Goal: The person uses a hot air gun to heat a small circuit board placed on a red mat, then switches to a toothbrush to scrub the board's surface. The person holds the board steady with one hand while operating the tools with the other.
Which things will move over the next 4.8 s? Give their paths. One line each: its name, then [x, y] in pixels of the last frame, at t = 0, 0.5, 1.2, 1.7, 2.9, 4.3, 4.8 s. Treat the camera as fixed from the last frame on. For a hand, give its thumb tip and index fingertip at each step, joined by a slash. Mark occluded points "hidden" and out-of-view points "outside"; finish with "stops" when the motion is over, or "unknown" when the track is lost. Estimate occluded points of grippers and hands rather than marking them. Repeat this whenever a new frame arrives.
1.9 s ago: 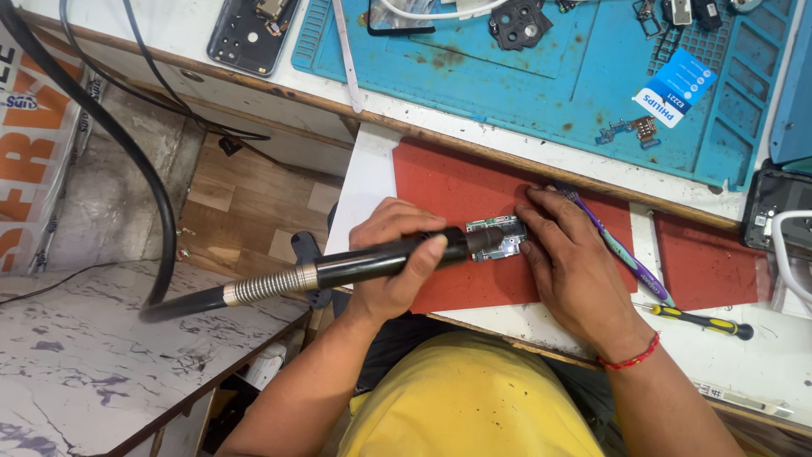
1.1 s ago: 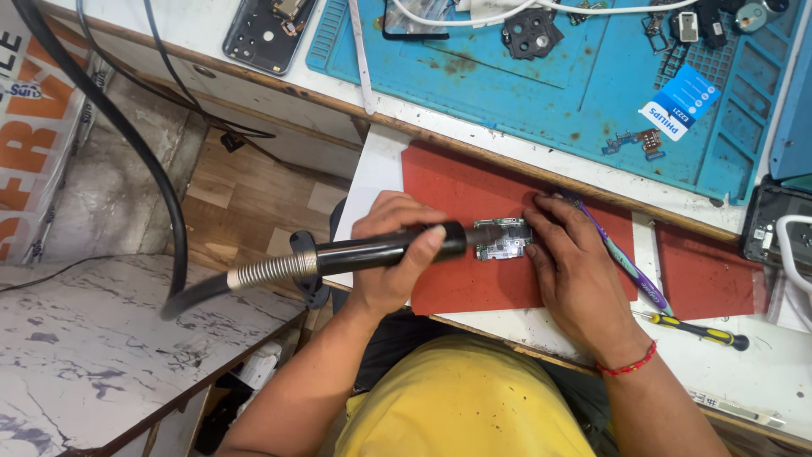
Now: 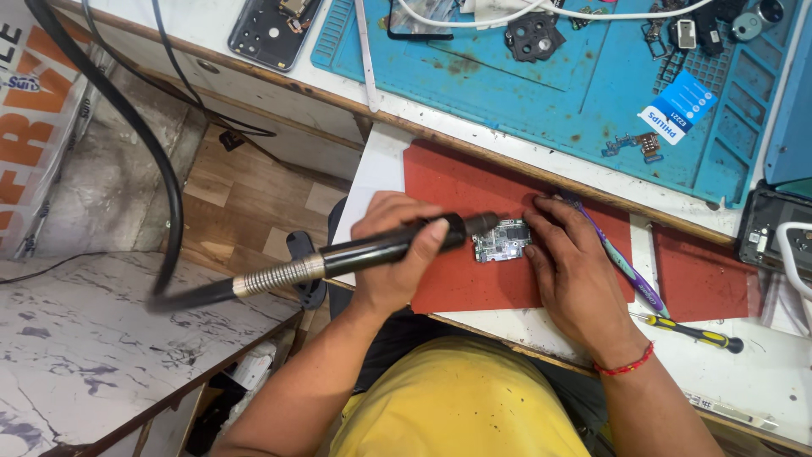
black hot air gun: [377, 250] [373, 255] [383, 256] [381, 263] [372, 248] [363, 286] [367, 278]
left hand: [443, 227]/[436, 214] [442, 240]/[437, 227] [450, 242]/[447, 229] [450, 249]/[447, 237] [434, 225]/[429, 210] [424, 268]/[419, 253] [429, 260]/[423, 241]
right hand: [529, 250]/[527, 211] [526, 257]/[522, 218] [530, 253]/[522, 216] [529, 249]/[523, 215] [524, 248]/[518, 211] [528, 252]/[522, 218] [516, 270]/[515, 221]

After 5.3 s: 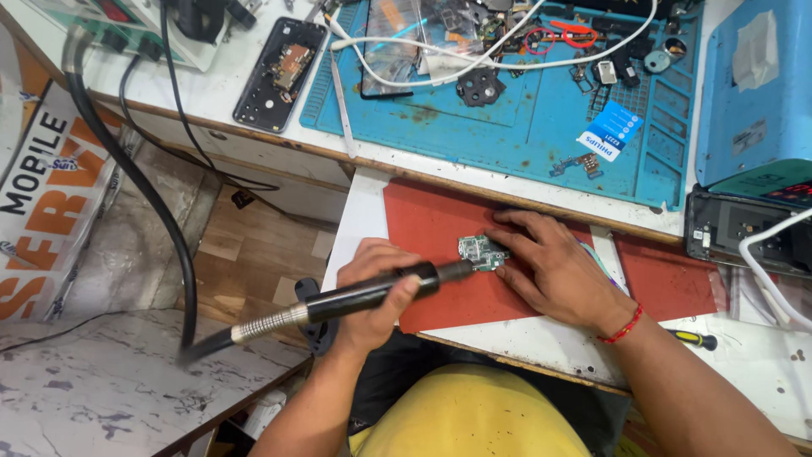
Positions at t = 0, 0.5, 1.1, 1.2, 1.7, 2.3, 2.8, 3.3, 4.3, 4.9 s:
small green circuit board: [483, 253] [483, 251] [478, 256] [476, 254] [469, 261] [469, 261] [472, 261] [475, 257] [490, 255] [489, 256]
left hand: [417, 281]/[415, 262] [418, 283]/[412, 262] [411, 274]/[406, 256] [410, 268]/[402, 253] [412, 262]/[404, 248] [423, 266]/[411, 248] [424, 274]/[414, 252] [415, 273]/[409, 253] [426, 291]/[421, 269] [418, 290]/[413, 267]

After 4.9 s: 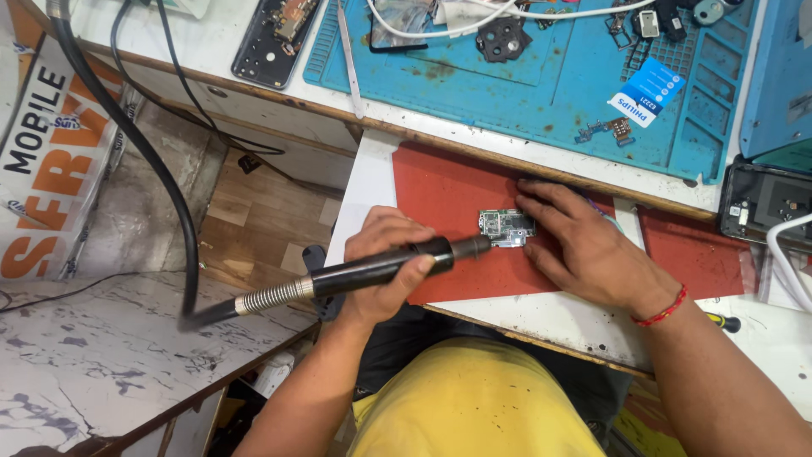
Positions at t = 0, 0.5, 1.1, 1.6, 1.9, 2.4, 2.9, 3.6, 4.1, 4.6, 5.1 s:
small green circuit board: [506, 227] [505, 227] [502, 224] [491, 232] [492, 233] [488, 222] [492, 223] [493, 226] [492, 225] [498, 232] [497, 220]
left hand: [431, 261]/[427, 237] [436, 260]/[429, 235] [435, 255]/[427, 229] [443, 258]/[432, 231] [430, 239]/[420, 220] [439, 253]/[428, 228] [430, 248]/[424, 228] [429, 242]/[423, 224] [436, 252]/[429, 226] [431, 244]/[426, 226] [415, 228]/[409, 213]
right hand: [532, 251]/[520, 200] [532, 241]/[517, 201] [525, 237]/[519, 202] [520, 242]/[510, 207] [520, 243]/[512, 203] [507, 253]/[520, 218] [500, 265]/[527, 238] [512, 261]/[506, 195] [511, 259]/[503, 194] [522, 254]/[493, 210] [527, 233]/[506, 199]

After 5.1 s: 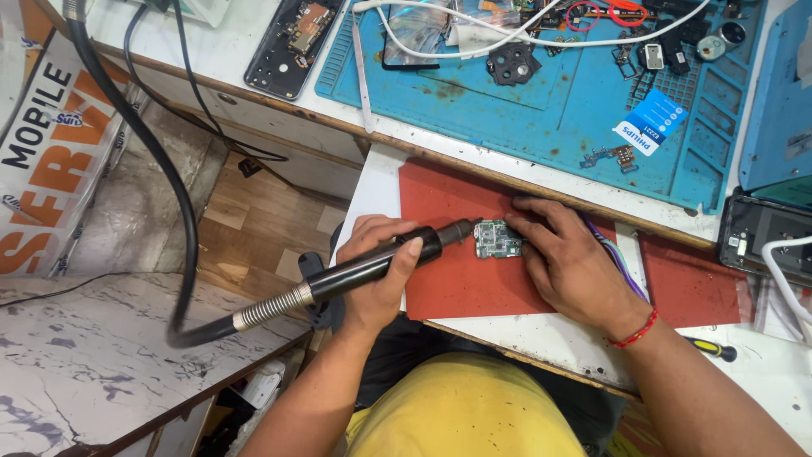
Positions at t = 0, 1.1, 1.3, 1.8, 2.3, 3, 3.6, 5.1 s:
black hot air gun: [362, 270] [357, 272] [357, 274] [354, 270] [363, 273] [369, 274] [377, 280] [379, 288]
left hand: [419, 244]/[413, 227] [416, 245]/[408, 230] [415, 246]/[409, 232] [409, 242]/[405, 228] [426, 260]/[420, 241] [433, 260]/[425, 236] [440, 259]/[427, 235] [445, 281]/[440, 256]

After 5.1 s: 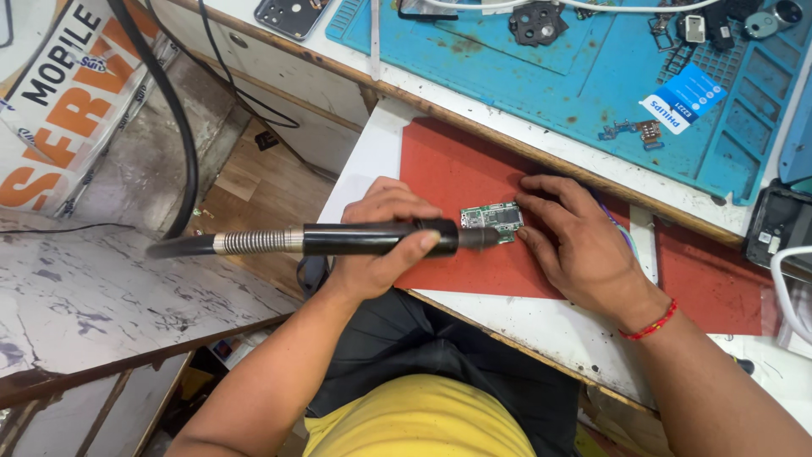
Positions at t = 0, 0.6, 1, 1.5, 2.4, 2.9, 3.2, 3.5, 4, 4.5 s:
left hand: [435, 239]/[435, 216] [441, 238]/[437, 210] [430, 217]/[422, 195] [432, 234]/[426, 205] [434, 232]/[429, 204] [438, 231]/[432, 203] [433, 216]/[424, 195] [434, 219]/[425, 193] [439, 231]/[431, 205] [437, 229]/[428, 204]

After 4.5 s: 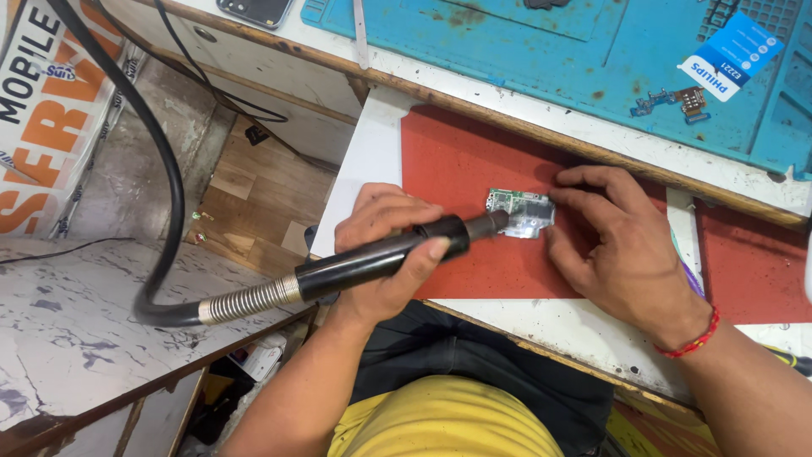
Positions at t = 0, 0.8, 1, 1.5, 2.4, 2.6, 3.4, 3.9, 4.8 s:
black hot air gun: [365, 263] [351, 247] [349, 250] [361, 251] [360, 252] [360, 252] [364, 255] [358, 259] [367, 264]
left hand: [446, 244]/[435, 213] [424, 223]/[418, 201] [422, 217]/[416, 197] [437, 230]/[431, 209] [438, 246]/[438, 220] [437, 240]/[435, 214] [442, 244]/[439, 218] [434, 236]/[431, 215] [447, 253]/[441, 220]
right hand: [551, 233]/[554, 193] [551, 242]/[541, 187] [551, 240]/[541, 183] [554, 240]/[544, 183] [552, 241]/[541, 184] [550, 240]/[542, 184] [551, 240]/[541, 185] [552, 241]/[542, 185] [560, 235]/[554, 179]

